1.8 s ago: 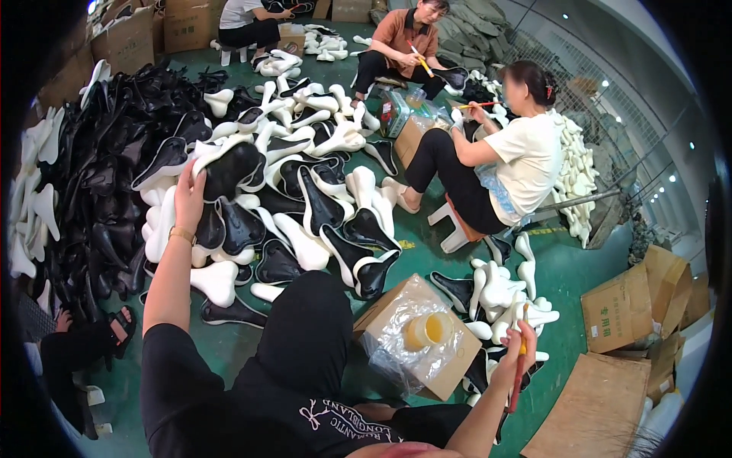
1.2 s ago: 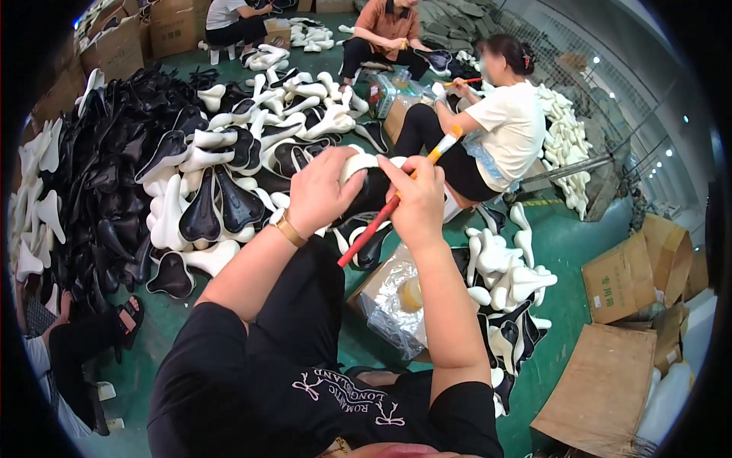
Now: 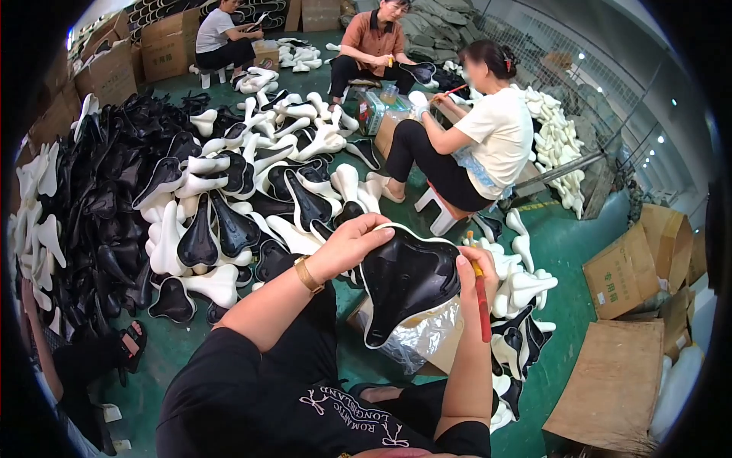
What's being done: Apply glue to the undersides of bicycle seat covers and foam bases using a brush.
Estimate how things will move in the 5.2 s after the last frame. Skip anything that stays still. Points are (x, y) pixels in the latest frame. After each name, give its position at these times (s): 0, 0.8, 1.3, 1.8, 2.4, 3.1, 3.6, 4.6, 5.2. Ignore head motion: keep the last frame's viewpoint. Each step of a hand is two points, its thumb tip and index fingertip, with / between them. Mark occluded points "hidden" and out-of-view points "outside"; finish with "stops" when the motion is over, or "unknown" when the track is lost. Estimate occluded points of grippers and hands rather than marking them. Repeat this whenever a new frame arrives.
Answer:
red and yellow glue brush: (479, 286) (551, 297) (470, 313) (485, 325) (514, 332) (520, 340) (515, 339) stops
white foam bicycle saddle with black underside: (406, 278) (401, 294) (401, 309) (404, 305) (395, 306) (393, 300) (387, 301) (389, 304) (388, 309)
left hand: (390, 231)/(393, 232) (402, 253)/(398, 248) (405, 265)/(404, 264) (388, 311)/(411, 295) (384, 301)/(404, 310) (383, 288)/(403, 306) (378, 286)/(399, 303) (383, 288)/(401, 309) (377, 289)/(396, 310)
right hand: (461, 259)/(460, 252) (523, 270)/(532, 274) (446, 297)/(448, 280) (472, 297)/(458, 287) (514, 310)/(506, 304) (530, 326)/(518, 321) (523, 324)/(510, 320) (526, 327)/(511, 322) (523, 327)/(506, 318)

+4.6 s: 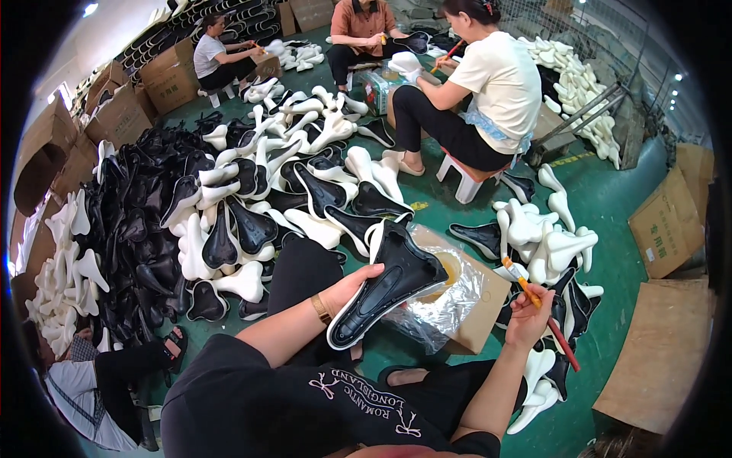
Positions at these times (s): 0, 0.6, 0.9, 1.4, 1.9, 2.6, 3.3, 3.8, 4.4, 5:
red and yellow glue brush: (542, 311) (538, 312) (524, 304) (496, 293) (488, 287) (511, 293) (513, 295) (516, 291) (507, 285) (484, 305)
white foam bicycle saddle with black underside: (389, 278) (390, 284) (382, 283) (384, 285) (385, 293) (401, 287) (402, 274) (403, 268) (405, 256) (416, 253)
left hand: (379, 262)/(405, 283) (374, 264)/(401, 285) (364, 266)/(383, 288) (366, 270)/(386, 290) (378, 269)/(388, 292) (401, 268)/(409, 289) (401, 285)/(409, 261) (396, 285)/(400, 248) (401, 289)/(400, 241) (421, 273)/(412, 229)
right hand: (554, 294)/(536, 289) (551, 295)/(531, 284) (514, 285)/(506, 280) (473, 283)/(475, 278) (461, 278)/(463, 275) (480, 281)/(482, 277) (480, 288)/(480, 287) (481, 279)/(482, 278) (478, 275)/(479, 272) (449, 294)/(450, 289)

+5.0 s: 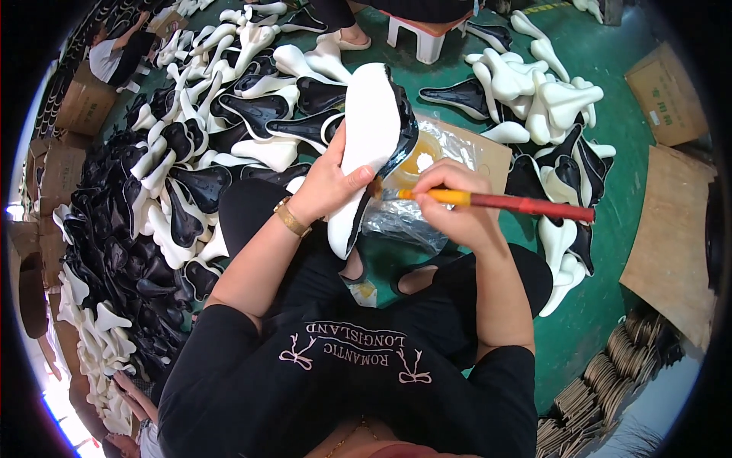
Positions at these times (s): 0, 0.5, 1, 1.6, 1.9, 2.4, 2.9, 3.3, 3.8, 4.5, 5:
red and yellow glue brush: (483, 200) (479, 216) (508, 168) (510, 164) (508, 172) (515, 160) (510, 154) (510, 172) (498, 213) (502, 215) (485, 163)
white foam bicycle saddle with black underside: (368, 147) (370, 139) (297, 105) (305, 140) (304, 151) (340, 211) (348, 196) (351, 196) (350, 168) (337, 139) (333, 93)
left hand: (380, 175)/(357, 116) (368, 134)/(360, 104) (343, 157)/(339, 137) (352, 168)/(359, 164) (339, 163)/(353, 146) (366, 181)/(382, 150) (374, 167)/(386, 138) (378, 167)/(392, 140) (367, 135)/(372, 108) (323, 95)/(332, 77) (302, 122)/(288, 86)
right hand: (429, 193)/(428, 186) (419, 210)/(419, 204) (461, 156)/(464, 149) (463, 152)/(466, 148) (455, 158)/(459, 153) (467, 149)/(464, 151) (463, 150)/(464, 148) (459, 168)/(461, 163) (438, 219)/(439, 216) (443, 206)/(444, 200) (449, 158)/(452, 154)

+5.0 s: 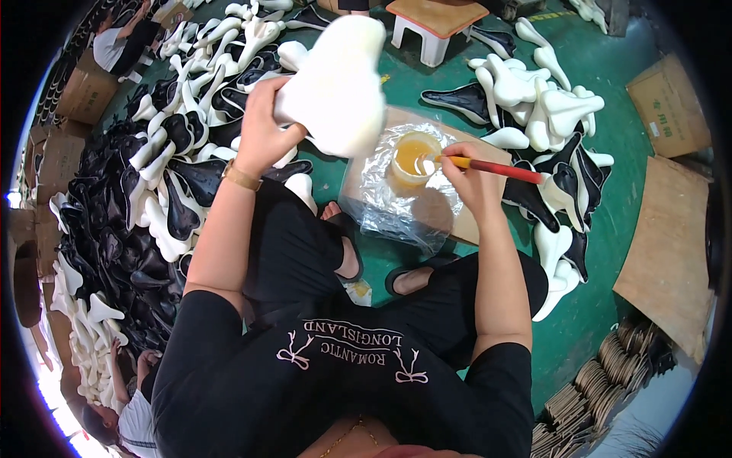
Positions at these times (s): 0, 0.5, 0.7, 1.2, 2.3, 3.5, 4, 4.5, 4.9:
red and yellow glue brush: (483, 166) (479, 175) (527, 182) (519, 179) (528, 168) (534, 175) (473, 161) (505, 170) (500, 180)
white foam bicycle saddle with black underside: (335, 92) (379, 134) (378, 130) (381, 129) hidden hidden hidden hidden hidden
white foam bicycle saddle with black underside: (181, 210) (181, 210) (181, 210) (181, 210) (181, 210) (179, 193) (268, 162) (352, 196) (354, 191)
left hand: (304, 119)/(292, 82) (338, 136)/(346, 105) (339, 136)/(349, 103) (337, 138)/(344, 105) (198, 213)/(206, 216) (191, 209)/(191, 194) (252, 193)/(282, 173) (328, 203)/(357, 192) (333, 197)/(359, 190)
right hand: (447, 160)/(450, 156) (445, 156)/(446, 150) (474, 157)/(479, 150) (488, 158)/(492, 156) (515, 156)/(515, 155) (505, 157)/(504, 156) (440, 160)/(444, 155) (465, 155)/(467, 150) (456, 168)/(459, 162)

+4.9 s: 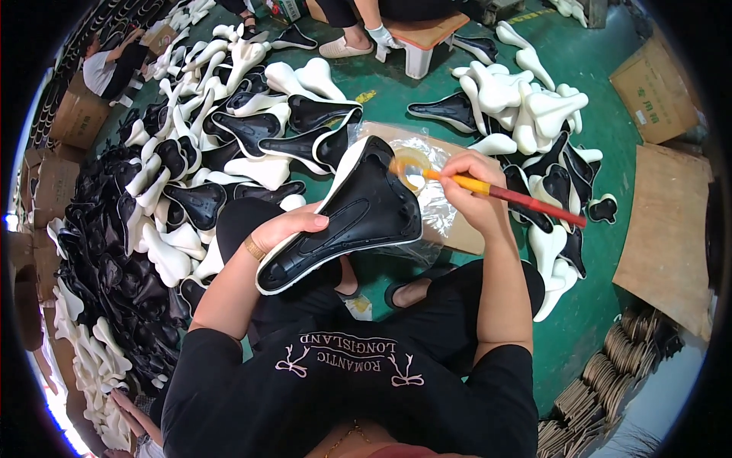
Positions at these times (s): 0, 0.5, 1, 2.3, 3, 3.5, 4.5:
red and yellow glue brush: (489, 190) (492, 189) (472, 179) (496, 183) (498, 182) (468, 230) (474, 175)
white foam bicycle saddle with black underside: (349, 213) (338, 202) (338, 189) (359, 176) (376, 158) (379, 152) (281, 175)
left hand: (329, 220)/(354, 209) (321, 229)/(340, 193) (325, 228)/(333, 182) (355, 215)/(343, 158) (367, 173)/(358, 138) (373, 155)/(371, 126) (333, 161)/(334, 127)
right hand: (446, 182)/(449, 176) (447, 191)/(449, 186) (433, 177)/(436, 172) (449, 172)/(451, 169) (451, 174)/(453, 170) (413, 234)/(414, 228) (436, 172)/(440, 170)

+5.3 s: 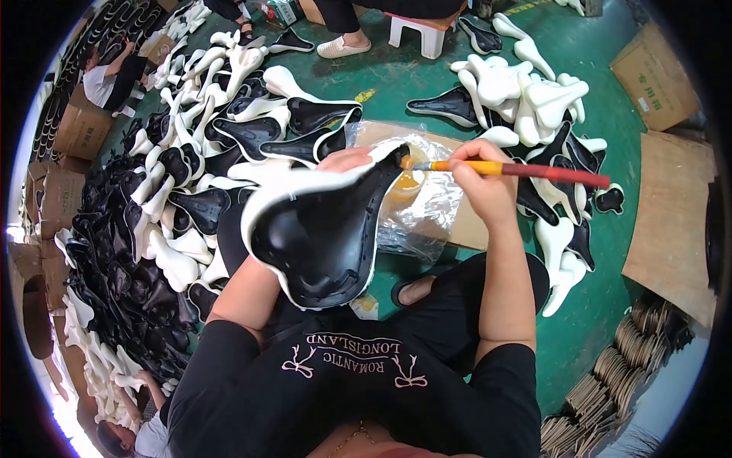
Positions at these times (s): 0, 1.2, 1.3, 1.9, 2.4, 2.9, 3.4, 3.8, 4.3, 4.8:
red and yellow glue brush: (506, 169) (496, 165) (495, 168) (465, 204) (517, 178) (478, 195) (526, 185) (473, 166) (461, 178) (524, 179)
white foam bicycle saddle with black underside: (323, 226) (350, 204) (349, 203) (331, 164) (320, 152) (374, 155) (343, 131) (319, 138) (361, 146) (359, 144)
left hand: (360, 191)/(372, 163) (377, 172)/(386, 142) (376, 171)/(388, 143) (342, 124)/(334, 97) (316, 136)/(308, 105) (333, 162)/(337, 128) (303, 151)/(300, 118) (284, 154)/(281, 119) (322, 160)/(323, 124) (322, 160)/(321, 122)
right hand: (454, 161)/(457, 159) (447, 168)/(449, 165) (447, 166)/(449, 161) (413, 221)/(417, 218) (480, 164)/(484, 160) (429, 179)/(433, 171) (480, 168)/(483, 160) (431, 166)/(433, 160) (421, 163)/(424, 154) (472, 162)/(477, 155)

